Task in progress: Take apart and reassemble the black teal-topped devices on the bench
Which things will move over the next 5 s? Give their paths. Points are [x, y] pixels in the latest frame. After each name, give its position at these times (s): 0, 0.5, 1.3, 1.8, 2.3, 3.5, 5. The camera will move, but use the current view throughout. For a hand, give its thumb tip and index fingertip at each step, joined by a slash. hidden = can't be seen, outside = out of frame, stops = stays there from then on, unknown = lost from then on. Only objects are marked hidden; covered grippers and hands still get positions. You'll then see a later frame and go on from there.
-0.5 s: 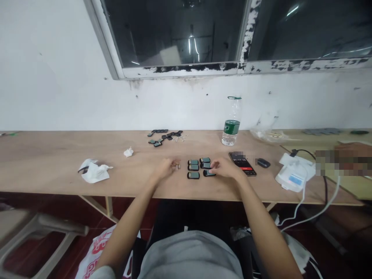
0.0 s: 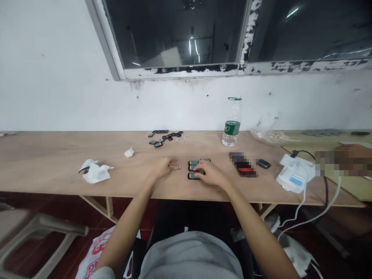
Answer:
black teal-topped device: [194, 175] [193, 179] [194, 167] [194, 166] [195, 173] stops
left hand: [177, 168]/[178, 161] [178, 168]/[182, 163] [188, 167]/[195, 163] [185, 164]/[195, 161] [180, 160]/[183, 162] [175, 168]/[178, 159] [185, 163]/[192, 159]
right hand: [196, 174]/[193, 173] [195, 182]/[193, 176] [194, 166]/[193, 164] [194, 163]/[194, 161] [194, 172]/[193, 169] [198, 169]/[193, 165] [194, 159]/[190, 158]

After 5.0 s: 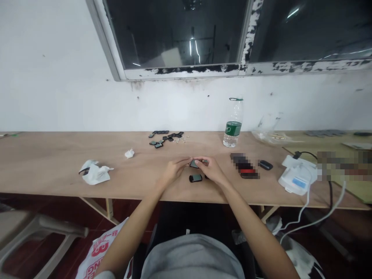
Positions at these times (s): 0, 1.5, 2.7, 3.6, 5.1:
black teal-topped device: hidden [212, 162] [199, 165] [199, 161] hidden
left hand: [186, 165]/[194, 160] [174, 167]/[175, 162] [192, 166]/[197, 161] [189, 166]/[196, 158] [166, 168]/[174, 163]
right hand: [195, 161]/[192, 159] [218, 165]/[213, 165] [198, 163]/[195, 160] [197, 160]/[196, 157] [196, 165]/[198, 165]

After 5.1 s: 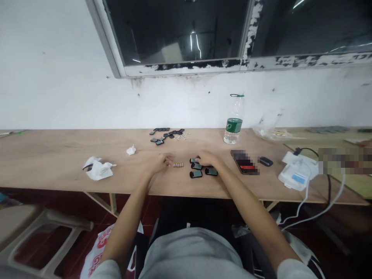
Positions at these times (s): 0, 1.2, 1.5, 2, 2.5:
left hand: [167, 165]/[174, 160] [181, 162]/[192, 156] [181, 160]/[191, 155] [187, 159]/[193, 155] [183, 156]/[187, 155]
right hand: [196, 161]/[199, 162] [193, 158]/[194, 155] stops

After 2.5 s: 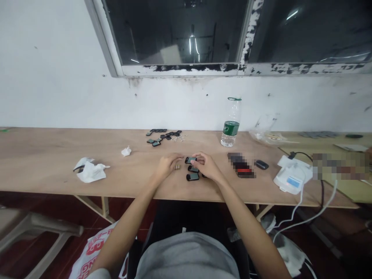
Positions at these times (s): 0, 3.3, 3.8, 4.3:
left hand: [180, 158]/[184, 157] [110, 273]/[109, 271] [101, 260]/[106, 255] unknown

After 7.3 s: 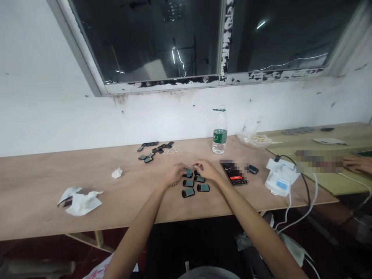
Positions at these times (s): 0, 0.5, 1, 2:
right hand: [194, 167]/[190, 166] [196, 168]/[191, 169] [194, 173]/[191, 174] [193, 172]/[191, 175]

